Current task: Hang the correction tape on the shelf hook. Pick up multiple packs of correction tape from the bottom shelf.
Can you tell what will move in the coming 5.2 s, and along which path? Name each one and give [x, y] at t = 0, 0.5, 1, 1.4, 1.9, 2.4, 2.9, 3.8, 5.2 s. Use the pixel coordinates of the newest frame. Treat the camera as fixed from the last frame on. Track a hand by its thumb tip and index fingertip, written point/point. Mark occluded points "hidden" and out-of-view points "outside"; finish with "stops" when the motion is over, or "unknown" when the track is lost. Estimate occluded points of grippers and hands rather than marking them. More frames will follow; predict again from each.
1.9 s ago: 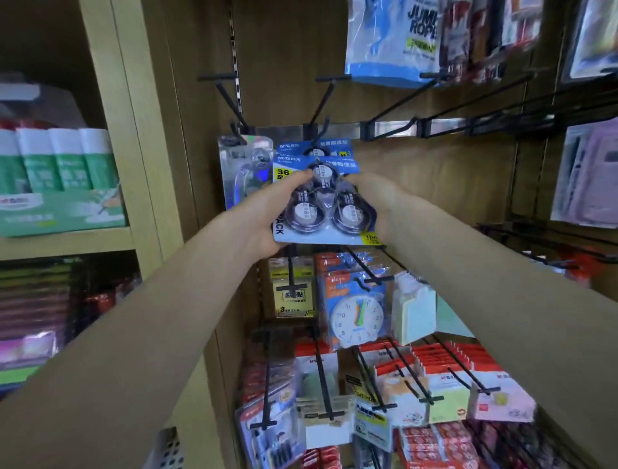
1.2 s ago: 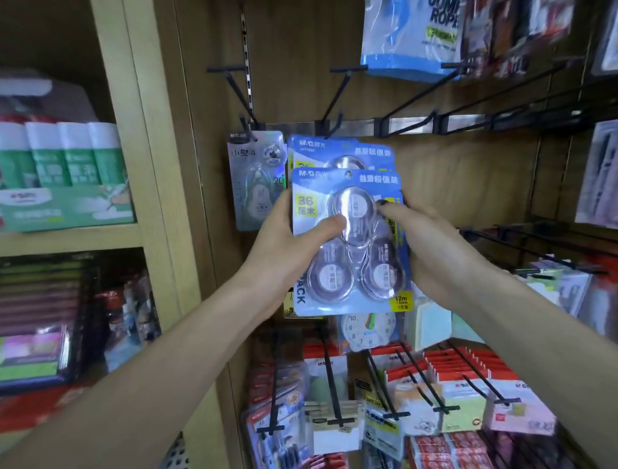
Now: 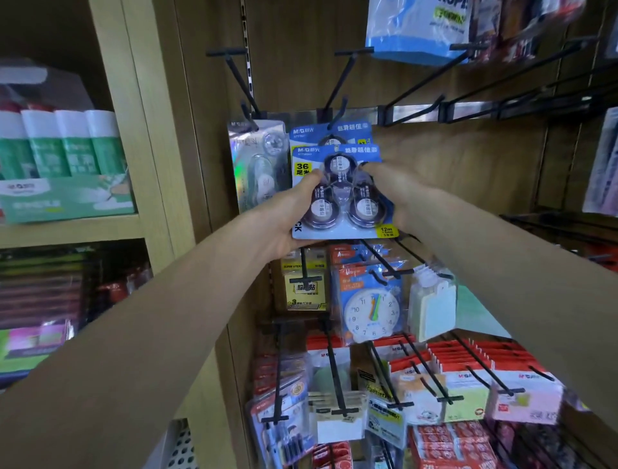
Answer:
blue correction tape value pack: [342, 193] [346, 213] [345, 178] [346, 165] [355, 163] [348, 170] [341, 172] [301, 256] [301, 256]
left hand: [324, 172]/[332, 196] [321, 183]/[313, 193] [314, 160]/[304, 161] [315, 145]/[306, 142] [322, 139]/[314, 143] [319, 142]/[313, 150] [315, 182]/[294, 192] [261, 357]/[262, 342] outside
right hand: [355, 171]/[348, 179] [370, 180]/[358, 183] [377, 164]/[367, 164] [380, 150]/[367, 157] [386, 147]/[372, 154] [374, 152]/[361, 164] [360, 155]/[364, 172] [314, 342]/[309, 321] outside

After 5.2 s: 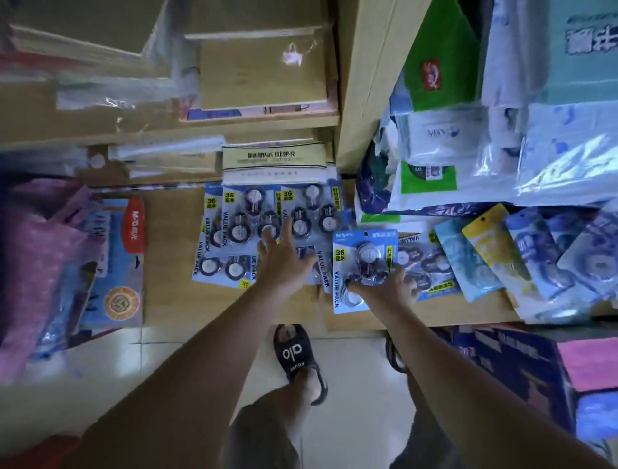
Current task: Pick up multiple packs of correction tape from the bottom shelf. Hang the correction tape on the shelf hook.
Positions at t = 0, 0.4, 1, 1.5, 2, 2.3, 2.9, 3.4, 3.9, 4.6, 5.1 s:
blue correction tape value pack: [365, 269] [348, 276] [320, 218] [303, 228] [319, 255] [295, 274] hidden hidden hidden hidden hidden
blue correction tape value pack: [250, 217] [250, 217] [252, 218] [245, 218] [248, 230] [214, 226] hidden hidden hidden hidden hidden
blue correction tape value pack: hidden hidden [340, 271] [340, 271] [329, 205] [282, 193] hidden hidden hidden hidden hidden
left hand: [315, 249]/[287, 216] [311, 246]/[296, 222] [257, 227]/[220, 208] [246, 235]/[221, 226] [244, 259]/[228, 241] [222, 281]/[221, 259] unknown
right hand: [348, 284]/[396, 270] [339, 283]/[387, 278] [314, 229]/[346, 214] [302, 237]/[341, 199] [320, 268]/[325, 248] [294, 307]/[309, 271] unknown

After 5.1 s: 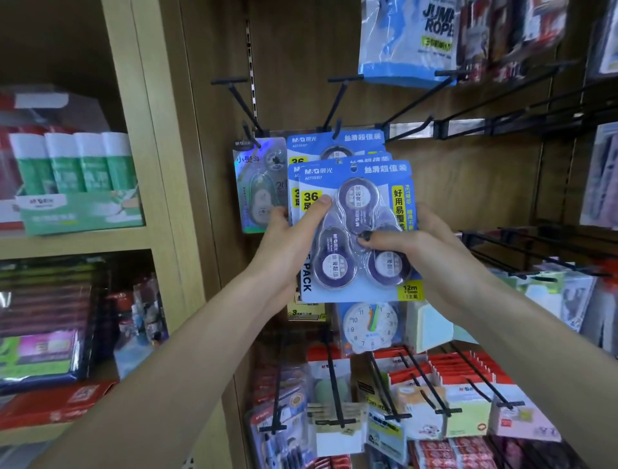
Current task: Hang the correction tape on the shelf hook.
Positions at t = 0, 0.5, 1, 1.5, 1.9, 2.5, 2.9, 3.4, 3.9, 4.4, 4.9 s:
blue correction tape value pack: [357, 232] [349, 209] [353, 230] [355, 210] [357, 211] [348, 195] [350, 203] [343, 185] [334, 189] [335, 187] [338, 197]
blue correction tape value pack: [340, 168] [332, 171] [330, 177] [339, 141] [337, 150] [308, 172] [308, 172] hidden hidden hidden hidden
left hand: [331, 197]/[312, 208] [313, 184]/[322, 209] [320, 203]/[315, 204] [318, 190]/[313, 167] [317, 182]/[313, 172] [312, 205]/[301, 208] [331, 223]/[315, 208] [327, 214]/[304, 201] [317, 205]/[298, 202] [308, 218]/[287, 220] [266, 281]/[266, 275]
right hand: [361, 241]/[363, 212] [345, 211]/[340, 206] [361, 235]/[355, 215] [368, 228]/[370, 182] [367, 218]/[369, 186] [342, 199]/[349, 184] [350, 208]/[360, 180] [352, 198]/[360, 168] [334, 192]/[347, 180] [337, 198]/[361, 189] [335, 258]/[347, 222]

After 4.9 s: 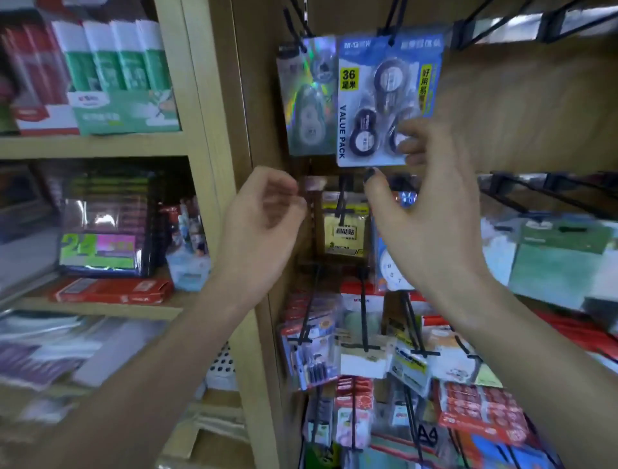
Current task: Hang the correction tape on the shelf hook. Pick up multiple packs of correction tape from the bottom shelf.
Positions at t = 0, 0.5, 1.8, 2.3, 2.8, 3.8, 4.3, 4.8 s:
blue correction tape value pack: hidden outside outside outside outside outside outside [434, 196]
blue correction tape value pack: hidden outside outside outside outside outside [303, 358] [387, 39]
blue correction tape value pack: hidden hidden hidden hidden outside outside [258, 443] [319, 205]
left hand: [299, 201]/[298, 192] [218, 468]/[219, 468] outside outside outside outside [306, 444]/[295, 384] [380, 170]/[358, 142]
right hand: [376, 176]/[397, 135] [261, 454]/[266, 451] outside outside outside outside outside/[344, 442] [413, 239]/[432, 186]

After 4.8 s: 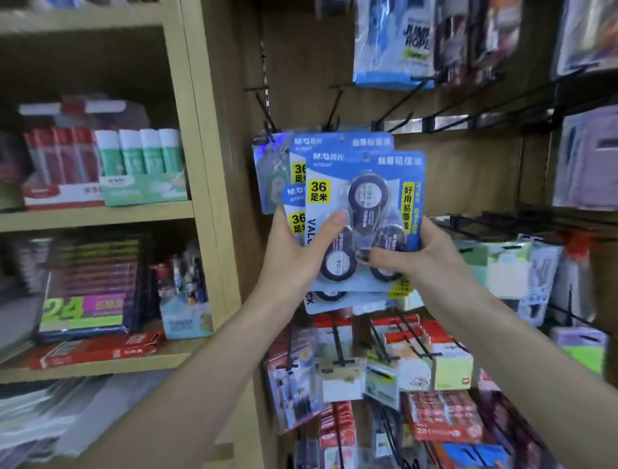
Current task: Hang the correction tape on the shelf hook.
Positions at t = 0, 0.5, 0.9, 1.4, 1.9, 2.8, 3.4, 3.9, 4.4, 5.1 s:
blue correction tape value pack: [363, 222] [363, 181] [362, 179] [346, 187] [346, 184] [362, 178] [353, 180] [359, 182] [353, 189] [346, 163]
blue correction tape value pack: [333, 150] [328, 127] [316, 141] [337, 139] [334, 139] hidden hidden hidden hidden hidden
blue correction tape value pack: [301, 242] [309, 199] [311, 197] [322, 228] [324, 229] [316, 165] [315, 151] [317, 167] [324, 148] hidden
left hand: [338, 217]/[322, 201] [340, 174]/[338, 162] [338, 170]/[334, 163] [340, 166]/[300, 171] [336, 168]/[313, 175] [349, 181]/[318, 143] [336, 182]/[306, 134] [335, 185]/[309, 157] [338, 200]/[320, 178] [329, 179]/[307, 158]
right hand: [364, 258]/[369, 224] [362, 213]/[367, 188] [360, 209]/[364, 185] [340, 201]/[339, 192] [340, 200]/[337, 193] [360, 207]/[367, 181] [357, 206]/[360, 184] [354, 200]/[358, 185] [350, 211]/[359, 193] [342, 185]/[355, 170]

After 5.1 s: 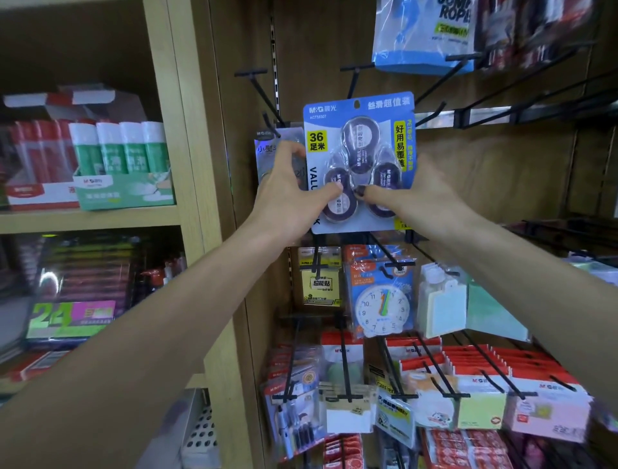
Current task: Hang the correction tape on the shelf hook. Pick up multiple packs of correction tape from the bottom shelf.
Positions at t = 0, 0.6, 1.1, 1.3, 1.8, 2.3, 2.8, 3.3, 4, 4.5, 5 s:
blue correction tape value pack: [360, 164] [356, 169] [350, 174] [349, 174] [349, 174] hidden hidden hidden hidden hidden hidden
left hand: [339, 183]/[313, 157] [335, 180]/[312, 155] [333, 184]/[318, 159] [332, 188]/[318, 163] [306, 226]/[287, 183] [185, 450]/[183, 435] outside outside outside outside outside
right hand: [355, 191]/[372, 172] [352, 191]/[361, 173] [352, 186]/[370, 164] [354, 191]/[372, 166] [362, 211]/[404, 188] [260, 395]/[281, 352] outside outside outside outside outside

